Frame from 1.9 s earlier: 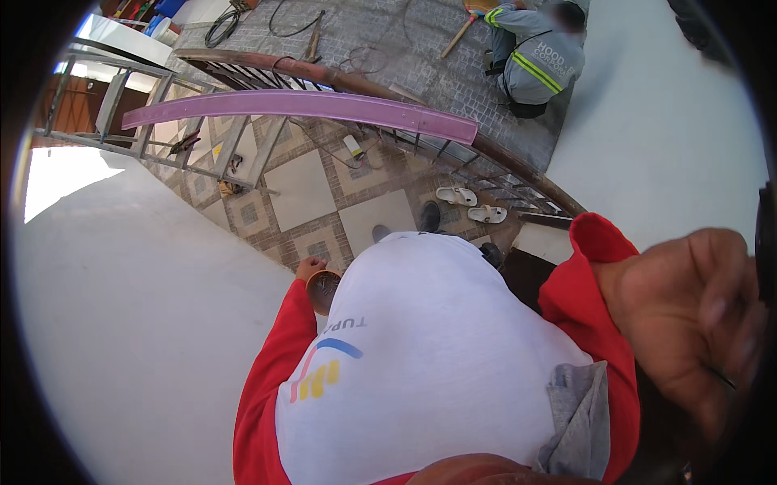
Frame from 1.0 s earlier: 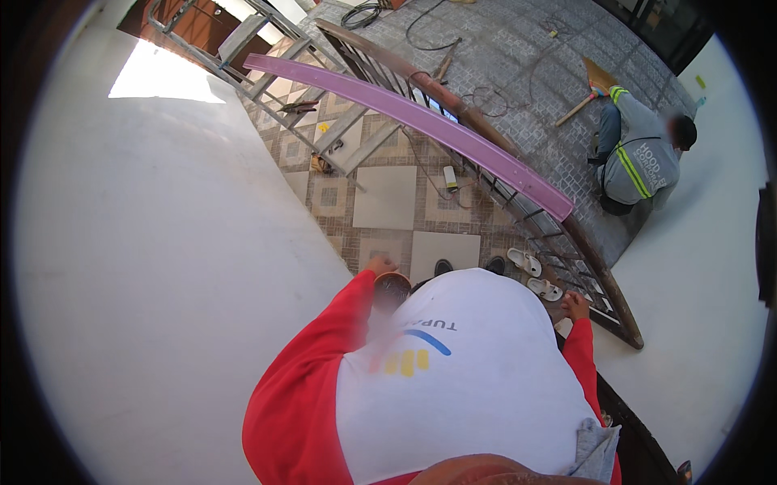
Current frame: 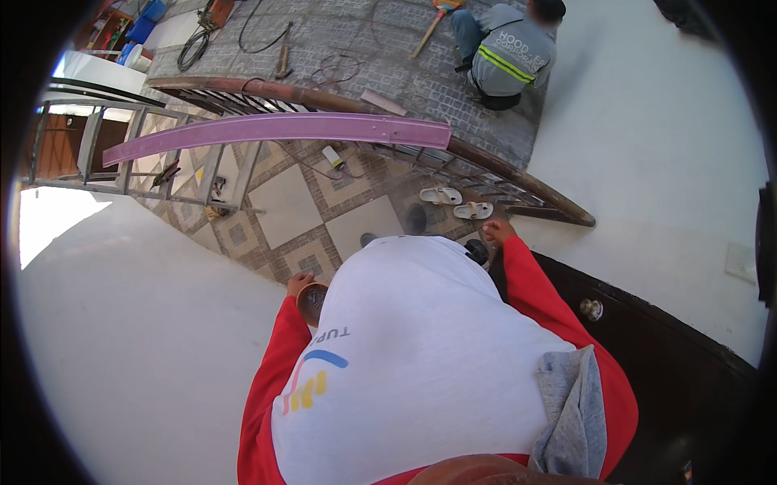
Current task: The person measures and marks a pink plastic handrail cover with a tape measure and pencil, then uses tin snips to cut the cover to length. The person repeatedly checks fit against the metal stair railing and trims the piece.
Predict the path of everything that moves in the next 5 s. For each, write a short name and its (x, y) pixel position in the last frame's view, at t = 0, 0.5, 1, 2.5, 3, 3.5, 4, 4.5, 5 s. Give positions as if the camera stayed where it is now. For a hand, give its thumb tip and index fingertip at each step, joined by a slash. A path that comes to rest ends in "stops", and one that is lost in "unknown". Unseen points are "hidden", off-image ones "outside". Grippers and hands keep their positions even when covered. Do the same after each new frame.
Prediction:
tin snips: (166, 173) (166, 173) (166, 173) (253, 213) (413, 216) (402, 195) (414, 185) (431, 197) (426, 193)
left hand: (312, 271)/(312, 277) (308, 288)/(306, 294) (219, 219)/(224, 220) (260, 227)/(264, 233) (396, 245)/(399, 237) (381, 208)/(387, 199) (405, 193)/(411, 184) (419, 214)/(419, 191) (429, 229)/(421, 216)
right hand: (481, 227)/(481, 224) (474, 216)/(473, 215) (413, 203)/(416, 199) (297, 224)/(306, 217) (395, 221)/(404, 227) (396, 218)/(401, 205) (399, 199)/(402, 200) (414, 212)/(418, 215) (412, 224)/(419, 216)

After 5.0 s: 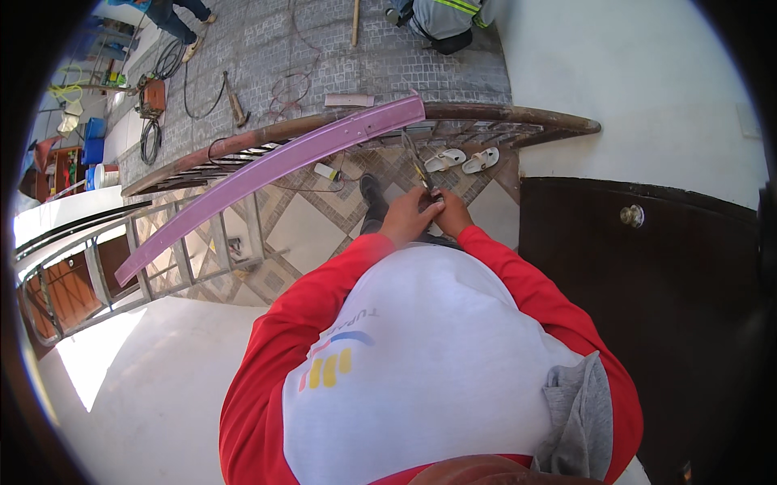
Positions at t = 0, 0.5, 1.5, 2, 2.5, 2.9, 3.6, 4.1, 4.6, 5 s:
pink handrail cover: (261, 172) (264, 176) (283, 174) (282, 178) (264, 180) stops
tin snips: (422, 173) (446, 201) (414, 164) (412, 153) stops
left hand: (442, 206)/(430, 195) (324, 163)/(316, 122) (310, 159)/(320, 131) (310, 161)/(320, 131) (330, 160)/(323, 124) (332, 158)/(324, 124) unknown
right hand: (425, 207)/(428, 195) (437, 224)/(442, 219) (405, 197)/(413, 191) (404, 184)/(416, 167) (407, 184)/(413, 173) (407, 184)/(415, 169) stops

